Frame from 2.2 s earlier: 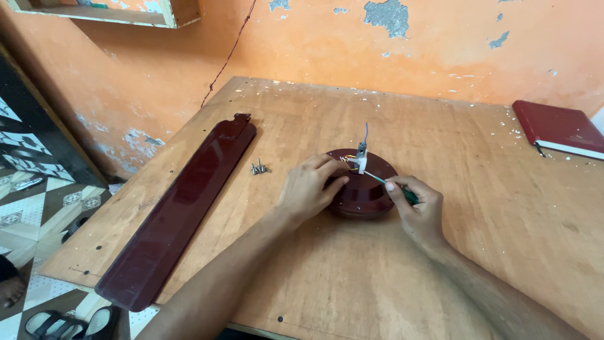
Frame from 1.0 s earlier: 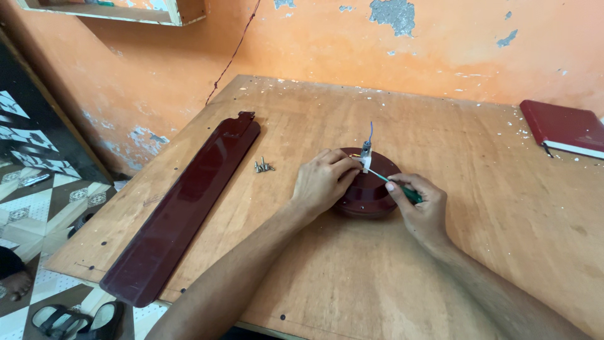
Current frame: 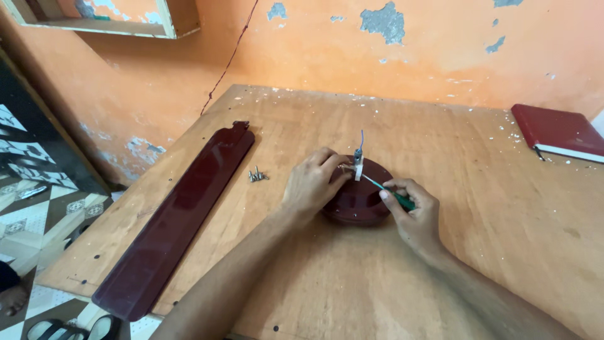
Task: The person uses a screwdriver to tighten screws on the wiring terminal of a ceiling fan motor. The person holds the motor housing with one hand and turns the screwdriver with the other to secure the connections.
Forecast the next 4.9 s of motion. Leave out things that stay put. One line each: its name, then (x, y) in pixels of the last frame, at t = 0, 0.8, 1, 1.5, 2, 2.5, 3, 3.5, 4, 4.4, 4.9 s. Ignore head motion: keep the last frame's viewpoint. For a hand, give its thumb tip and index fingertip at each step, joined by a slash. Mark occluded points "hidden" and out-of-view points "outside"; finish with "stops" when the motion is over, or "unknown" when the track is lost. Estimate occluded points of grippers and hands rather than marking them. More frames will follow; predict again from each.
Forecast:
left hand: (349, 175)/(349, 160) (337, 163)/(334, 160) (337, 162)/(334, 162) (338, 163)/(338, 159) (343, 172)/(348, 160) (342, 176)/(344, 169) (345, 178)/(346, 172) (351, 180)/(350, 176) (353, 179)/(351, 176) (353, 180)/(350, 178) (354, 183)/(352, 171)

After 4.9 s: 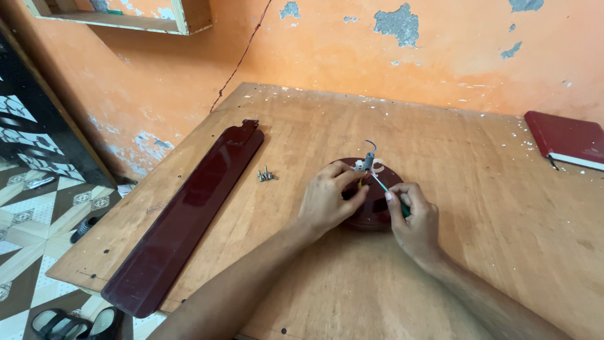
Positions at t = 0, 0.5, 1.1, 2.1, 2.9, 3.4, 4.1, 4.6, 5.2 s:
green-handled screwdriver: (392, 195) (394, 203) (391, 191) (382, 182) (393, 179) (407, 182) (409, 193) stops
left hand: (365, 188)/(363, 175) (358, 175)/(360, 158) (360, 174)/(358, 160) (363, 175)/(358, 155) (359, 174)/(360, 161) (354, 178)/(360, 155) (362, 177)/(357, 158) (359, 173)/(357, 160) (366, 178)/(360, 168)
right hand: (389, 193)/(395, 193) (396, 199)/(397, 201) (389, 188)/(391, 190) (386, 181)/(389, 181) (392, 177)/(391, 172) (410, 180)/(410, 180) (411, 193)/(407, 195) (407, 194)/(402, 196) (406, 194)/(405, 193)

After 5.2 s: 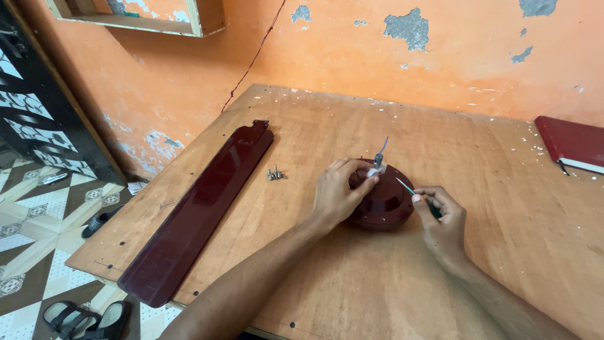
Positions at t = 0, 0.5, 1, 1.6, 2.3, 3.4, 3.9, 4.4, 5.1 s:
green-handled screwdriver: (419, 198) (418, 195) (401, 184) (399, 185) (394, 185) (392, 182) (391, 182) (387, 175) (387, 173)
left hand: (376, 178)/(370, 169) (369, 168)/(372, 149) (370, 171)/(374, 156) (371, 170)/(374, 158) (371, 170)/(373, 158) (373, 172)/(376, 159) (373, 174)/(376, 160) (375, 176)/(378, 160) (373, 169)/(376, 162)
right hand: (416, 196)/(415, 194) (414, 194)/(415, 190) (399, 180)/(400, 178) (395, 183)/(398, 182) (390, 182)/(395, 183) stops

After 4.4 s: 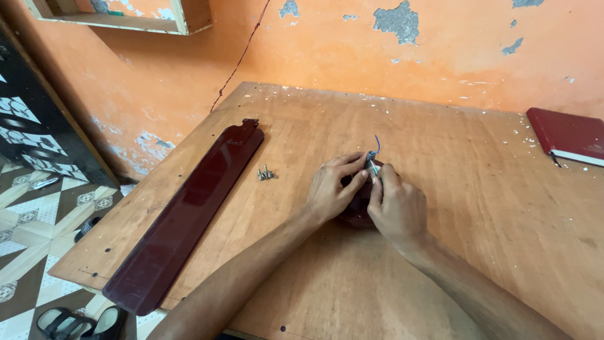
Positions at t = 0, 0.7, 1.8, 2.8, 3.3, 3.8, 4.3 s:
green-handled screwdriver: (377, 173) (377, 170) (395, 174) (417, 154) (389, 142) (385, 147) (386, 147)
left hand: (364, 174)/(367, 157) (362, 166)/(365, 160) stops
right hand: (375, 179)/(382, 180) (377, 179)/(385, 178) (391, 172)/(392, 171) (398, 157)/(403, 151) (376, 149)/(380, 146) (377, 150)/(380, 155) (375, 149)/(375, 152)

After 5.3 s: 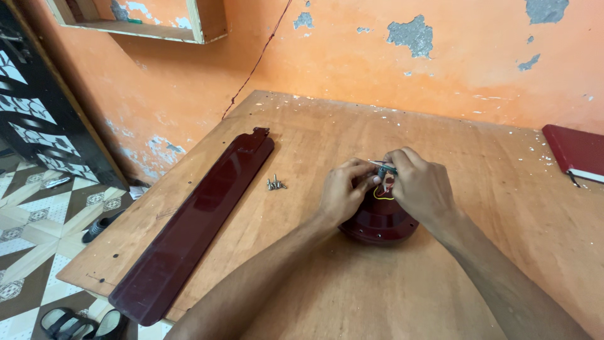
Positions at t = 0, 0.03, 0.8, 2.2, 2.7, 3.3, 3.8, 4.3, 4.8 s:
green-handled screwdriver: (388, 168) (388, 168) (401, 159) (417, 147) (422, 206) (420, 210) (419, 211) (420, 212) (427, 214)
left hand: (378, 178)/(378, 167) (377, 178)/(378, 168) (377, 179)/(378, 167) (364, 172)/(370, 163) (372, 174)/(376, 168) (372, 173)/(369, 167) (370, 178)/(379, 165) (366, 170)/(380, 162) (403, 196)/(396, 199)
right hand: (395, 172)/(391, 160) (394, 173)/(391, 161) (387, 161)/(390, 157) (413, 152)/(405, 161) (415, 203)/(413, 195) (413, 208)/(412, 197) (412, 208)/(410, 199) (414, 209)/(412, 200) (420, 209)/(420, 201)

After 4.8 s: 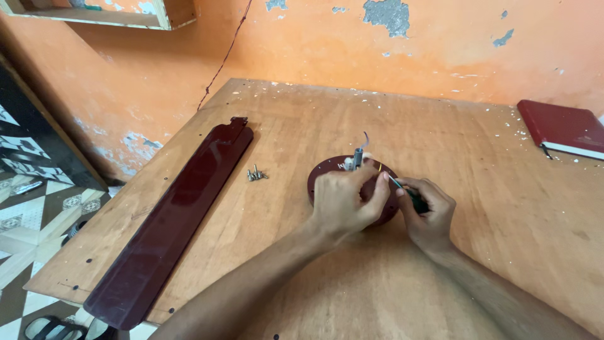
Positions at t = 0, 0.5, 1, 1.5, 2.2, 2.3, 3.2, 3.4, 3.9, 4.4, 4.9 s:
left hand: (383, 176)/(376, 180) (337, 150)/(335, 146) (339, 153)/(336, 152) (336, 150)/(333, 151) stops

